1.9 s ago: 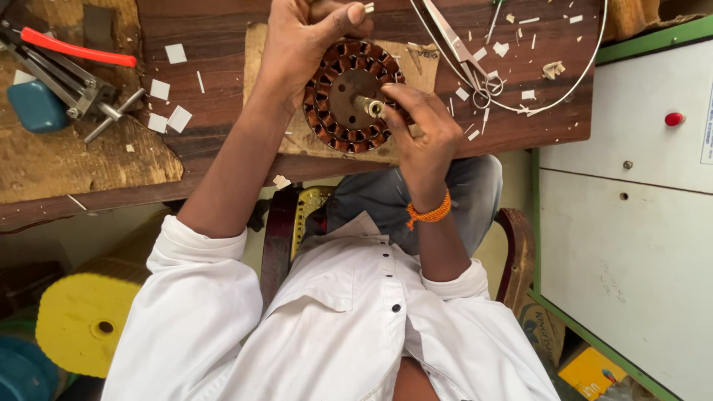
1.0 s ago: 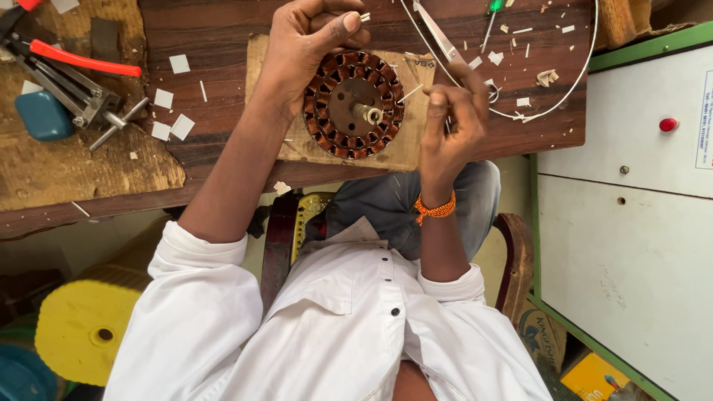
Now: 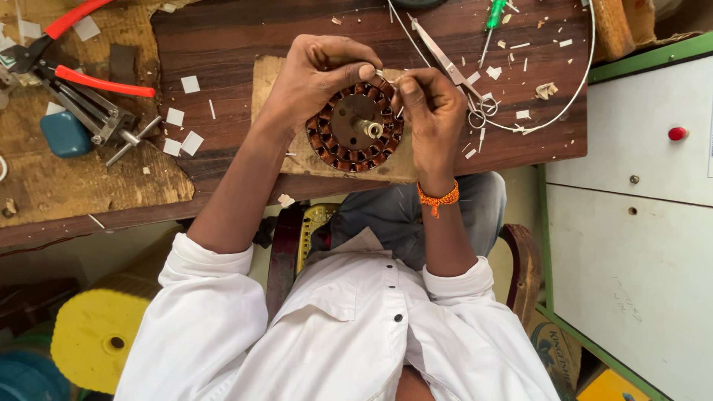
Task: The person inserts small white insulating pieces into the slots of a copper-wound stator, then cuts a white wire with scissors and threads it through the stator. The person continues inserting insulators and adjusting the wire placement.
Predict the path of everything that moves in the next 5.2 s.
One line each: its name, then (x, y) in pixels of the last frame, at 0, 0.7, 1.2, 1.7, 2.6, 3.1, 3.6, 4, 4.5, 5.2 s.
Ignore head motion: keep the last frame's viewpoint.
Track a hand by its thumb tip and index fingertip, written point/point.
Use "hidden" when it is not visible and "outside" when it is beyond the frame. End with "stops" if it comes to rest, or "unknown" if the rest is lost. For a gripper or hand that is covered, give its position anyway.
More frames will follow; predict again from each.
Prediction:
small folded white insulating piece: (379, 74) (379, 79) (380, 83) (381, 84) (384, 86) (389, 85) (388, 86) hidden hidden hidden
thin white insulating stick: (389, 81) (387, 84) (388, 84) (388, 84) (389, 86) (398, 94) hidden hidden hidden (392, 92)
left hand: (373, 72)/(377, 63) (376, 80)/(375, 69) (375, 80)/(377, 71) (375, 81)/(378, 73) (378, 83)/(380, 75) (379, 85)/(379, 75) (379, 86)/(379, 78) (379, 91)/(378, 81) (375, 94)/(378, 86) (374, 94)/(382, 62)
right hand: (402, 81)/(397, 79) (392, 81)/(392, 97) (393, 83)/(396, 101) (394, 82)/(395, 98) (394, 82)/(396, 99) (402, 95)/(407, 88) (386, 97)/(395, 81) (385, 96)/(391, 88) (382, 98)/(389, 92) (405, 99)/(403, 98)

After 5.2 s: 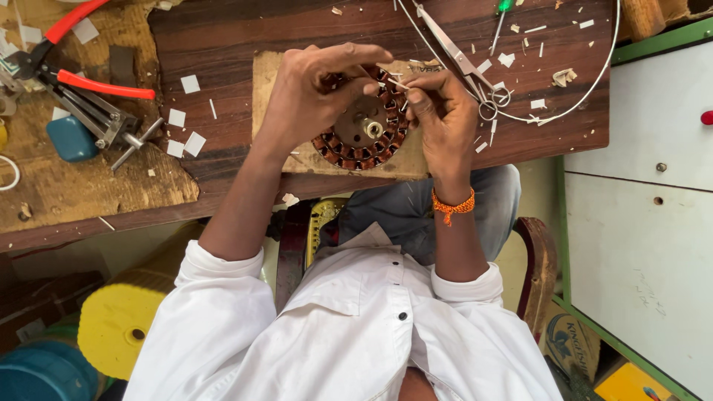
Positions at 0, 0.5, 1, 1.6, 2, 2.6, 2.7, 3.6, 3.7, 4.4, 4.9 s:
small folded white insulating piece: hidden hidden hidden hidden (367, 56) hidden hidden (361, 41) (369, 55) (384, 89) (378, 94)
left hand: (379, 87)/(387, 53) (376, 78)/(379, 69) (370, 76)/(380, 60) (369, 86)/(382, 66) (358, 54)/(365, 45) (343, 43)/(349, 49) (339, 43)/(347, 49) (352, 45)/(354, 44) (360, 59)/(360, 44) (379, 91)/(383, 76) (373, 98)/(374, 83)
right hand: (411, 91)/(410, 90) (405, 95)/(406, 90) (389, 83)/(397, 75) (387, 100)/(396, 91) (416, 95)/(409, 87) (399, 137)/(396, 117) (397, 139)/(394, 120) (400, 122)/(401, 115) (418, 112)/(414, 105) (413, 103)/(410, 110) (413, 104)/(408, 111)

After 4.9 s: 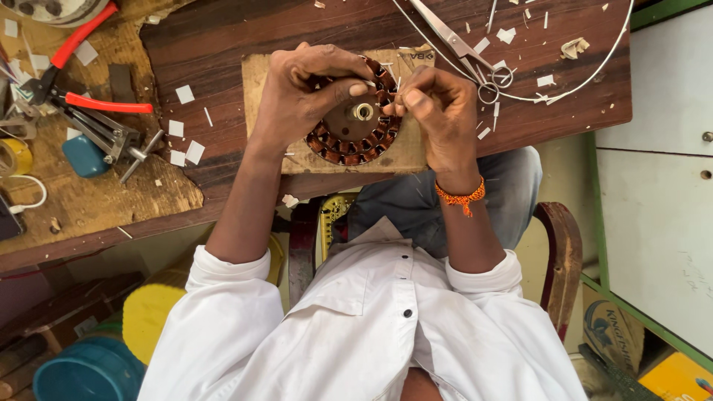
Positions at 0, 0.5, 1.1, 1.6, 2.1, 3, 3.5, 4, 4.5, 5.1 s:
small folded white insulating piece: (371, 85) (371, 86) (372, 87) (378, 88) (385, 90) hidden hidden hidden hidden hidden
thin white insulating stick: hidden hidden hidden hidden hidden (384, 93) (398, 85) hidden hidden hidden
left hand: (366, 89)/(365, 73) (365, 89)/(366, 74) (366, 90)/(366, 77) (370, 90)/(369, 75) (376, 93)/(378, 78) (378, 101)/(381, 34) (374, 87)/(378, 70) (375, 91)/(376, 74) (368, 81)/(374, 67) (367, 79)/(372, 66)
right hand: (408, 91)/(405, 99) (403, 90)/(402, 98) (402, 89)/(399, 97) (384, 92)/(392, 81) (390, 95)/(397, 85) (391, 93)/(398, 85) (409, 90)/(415, 89) (387, 93)/(397, 79) (392, 98)/(398, 89) (394, 119)/(401, 111)

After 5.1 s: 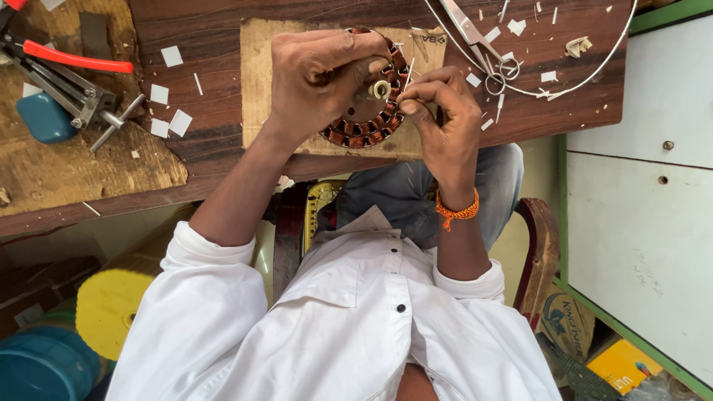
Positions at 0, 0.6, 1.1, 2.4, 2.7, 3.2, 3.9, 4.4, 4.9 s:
thin white insulating stick: hidden (405, 105) (407, 101) (414, 88) (415, 87) (414, 104) (412, 128) hidden hidden
left hand: (376, 56)/(383, 42) (401, 64)/(404, 45) (404, 58)/(407, 43) (407, 62)/(410, 48) (407, 60)/(410, 44) (409, 59)/(410, 46) (325, 113)/(327, 104) (362, 143)/(359, 135) (364, 152)/(358, 139)
right hand: (398, 101)/(404, 95) (412, 96)/(420, 91) (410, 97)/(414, 89) (409, 91)/(422, 90) (409, 94)/(421, 94) (404, 120)/(412, 111) (413, 130)/(416, 125) (400, 152)/(404, 145) (385, 149)/(391, 145)

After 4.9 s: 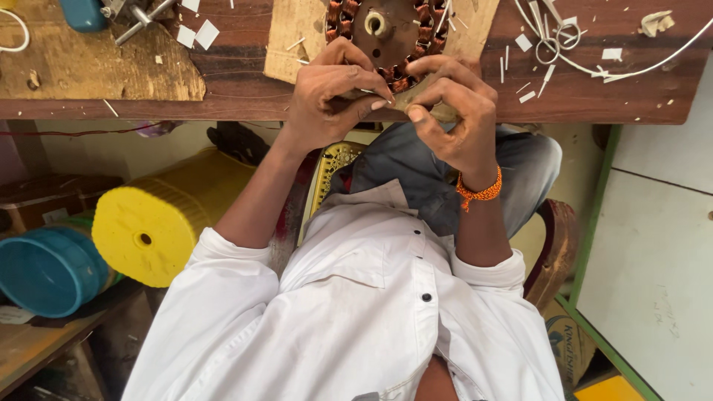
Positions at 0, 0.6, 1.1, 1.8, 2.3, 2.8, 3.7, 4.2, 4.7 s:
thin white insulating stick: hidden hidden hidden hidden (392, 109) (394, 104) (394, 97) (394, 94) (403, 90)
left hand: (389, 107)/(385, 89) (385, 114)/(384, 97) (385, 115)/(384, 96) (387, 113)/(383, 95) (388, 112)/(384, 94) (383, 106)/(383, 92) (386, 103)/(387, 90) (391, 98)/(389, 75) (386, 90)/(387, 76)
right hand: (412, 107)/(419, 105) (405, 112)/(413, 111) (403, 113)/(408, 111) (406, 113)/(413, 110) (407, 114)/(413, 110) (400, 108)/(409, 94) (403, 97)/(410, 84) (407, 93)/(416, 84) (408, 95)/(421, 74)

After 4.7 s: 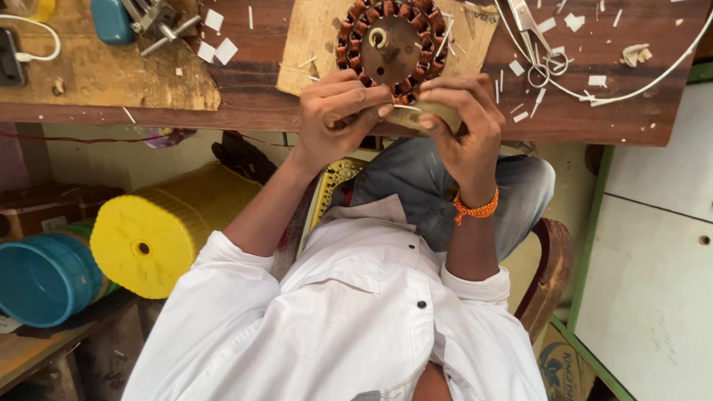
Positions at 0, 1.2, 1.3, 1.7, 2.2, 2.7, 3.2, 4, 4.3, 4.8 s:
copper-wound stator: (392, 49) (401, 46) (401, 46) (401, 46) (401, 46) (401, 46) (401, 46) (409, 55) stops
thin white insulating stick: (408, 108) (450, 59) (448, 59) (439, 59) (451, 73) (454, 74) (456, 77) (449, 88) (459, 82) (454, 80)
left hand: (391, 107)/(394, 94) (408, 313)/(412, 290) (364, 350)/(374, 337) (349, 390)/(334, 373) outside/(368, 389) outside/(381, 387) (412, 280)/(426, 279) (432, 40)/(413, 29) (435, 36)/(414, 34) (438, 35)/(418, 23)
right hand: (412, 113)/(425, 94) (450, 66)/(454, 61) (450, 67)/(454, 62) (441, 80)/(447, 64) (458, 75)/(458, 67) (457, 73)/(460, 66) (459, 76)/(465, 68) (448, 87)/(451, 78) (454, 82)/(458, 73) (446, 85)/(448, 71)

